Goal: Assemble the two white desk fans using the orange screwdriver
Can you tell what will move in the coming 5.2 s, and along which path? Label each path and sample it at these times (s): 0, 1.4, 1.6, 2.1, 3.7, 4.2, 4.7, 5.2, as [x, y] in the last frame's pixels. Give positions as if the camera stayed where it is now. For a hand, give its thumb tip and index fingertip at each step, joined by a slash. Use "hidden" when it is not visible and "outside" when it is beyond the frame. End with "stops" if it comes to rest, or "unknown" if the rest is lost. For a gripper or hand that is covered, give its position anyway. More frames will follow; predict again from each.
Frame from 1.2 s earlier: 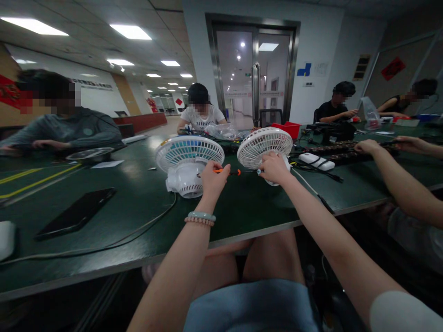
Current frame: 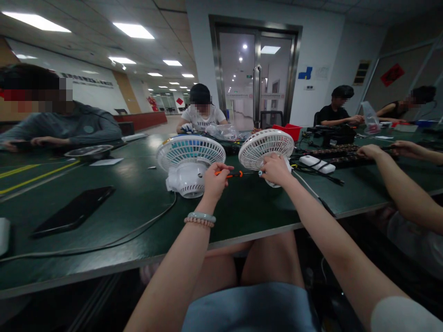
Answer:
left hand: [230, 170]/[228, 170] [226, 172]/[221, 163] [227, 172]/[221, 163] [226, 171]/[221, 164] [218, 173]/[223, 172] [221, 170]/[223, 168] [224, 166]/[225, 165] [224, 165]/[225, 166]

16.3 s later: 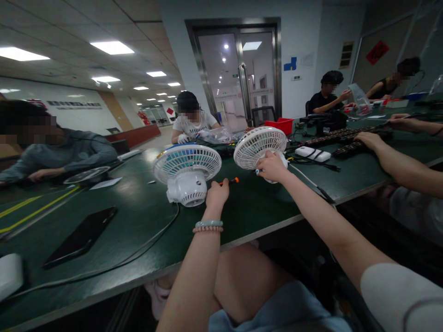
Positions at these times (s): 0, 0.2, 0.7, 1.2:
left hand: [227, 179]/[222, 186] [227, 179]/[222, 185] [224, 175]/[220, 179] [224, 174]/[219, 175]

